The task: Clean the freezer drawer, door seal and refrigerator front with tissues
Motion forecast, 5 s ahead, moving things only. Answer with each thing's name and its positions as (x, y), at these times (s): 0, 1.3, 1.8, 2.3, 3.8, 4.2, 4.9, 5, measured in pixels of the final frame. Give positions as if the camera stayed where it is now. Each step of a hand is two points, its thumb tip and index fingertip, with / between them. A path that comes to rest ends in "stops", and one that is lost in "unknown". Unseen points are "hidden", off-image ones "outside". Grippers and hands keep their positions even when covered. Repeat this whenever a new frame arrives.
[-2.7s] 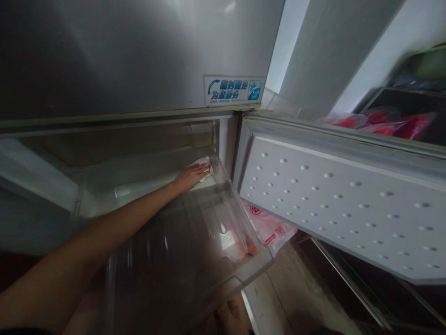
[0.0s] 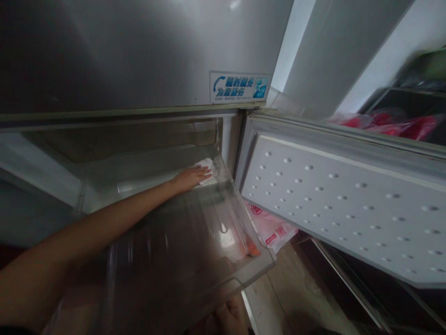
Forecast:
white tissue: (206, 170) hidden (239, 249) hidden (232, 224) (238, 240) (244, 251) (245, 252)
right hand: (214, 301)/(206, 295) (207, 308)/(201, 311) (209, 304)/(205, 310) (211, 306)/(209, 317) (217, 303)/(211, 306) (218, 301)/(211, 312) (217, 300)/(213, 316) (217, 300)/(212, 316)

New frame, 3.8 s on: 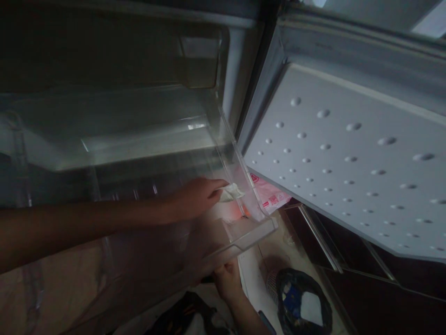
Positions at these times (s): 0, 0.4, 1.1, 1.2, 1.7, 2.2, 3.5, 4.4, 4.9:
white tissue: (229, 193) (233, 207) (239, 218) (239, 219) (238, 217) (238, 218) (238, 216) (232, 209) (236, 221)
left hand: (219, 194)/(229, 194) (226, 211)/(236, 211) (233, 220)/(240, 225) (230, 222)/(239, 226) (229, 220)/(241, 227) (229, 219)/(245, 226) (233, 218)/(246, 223) (230, 207)/(243, 216) (236, 221)/(240, 223)
right hand: (208, 263)/(202, 264) (209, 264)/(202, 269) (208, 263)/(203, 273) (208, 264)/(202, 273) (205, 265)/(202, 276) (205, 266)/(199, 271) (210, 266)/(207, 266) (204, 266)/(202, 273) (205, 266)/(202, 271)

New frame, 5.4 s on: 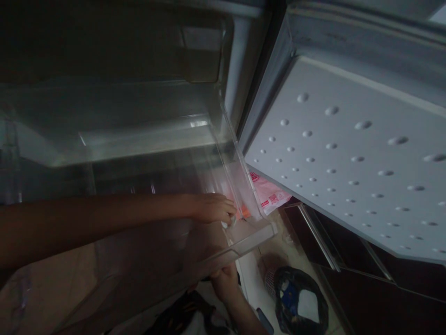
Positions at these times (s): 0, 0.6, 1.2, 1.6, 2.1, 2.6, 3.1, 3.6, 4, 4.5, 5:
white tissue: (229, 220) (218, 195) (225, 196) (232, 210) (229, 214) (233, 204) (232, 197) (232, 217) (229, 213) (227, 215) (224, 214)
left hand: (226, 220)/(228, 232) (226, 206)/(223, 219) (215, 201)/(229, 205) (231, 216)/(239, 220) (228, 220)/(234, 227) (231, 199)/(224, 207) (223, 200)/(233, 201) (228, 223)/(237, 224) (225, 223)/(239, 220) (224, 225)/(236, 229) (222, 224)/(226, 230)
right hand: (204, 268)/(200, 269) (211, 261)/(207, 267) (206, 267)/(202, 271) (206, 267)/(198, 272) (210, 267)/(198, 275) (206, 268)/(199, 274) (207, 267)/(201, 274) (206, 267)/(199, 273) (206, 265)/(198, 275) (204, 271)/(198, 273) (201, 267)/(195, 271)

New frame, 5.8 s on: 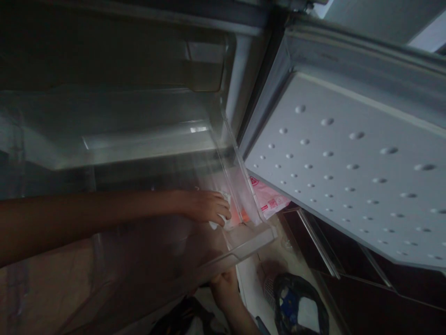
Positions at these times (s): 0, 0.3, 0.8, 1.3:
white tissue: (220, 210) (213, 206) (176, 190) (106, 206)
left hand: (220, 223)/(222, 230) (208, 215)/(218, 227) (166, 197)/(188, 187) (100, 195)/(126, 194)
right hand: (203, 271)/(204, 275) (205, 269)/(202, 277) (199, 267)/(194, 262) unknown

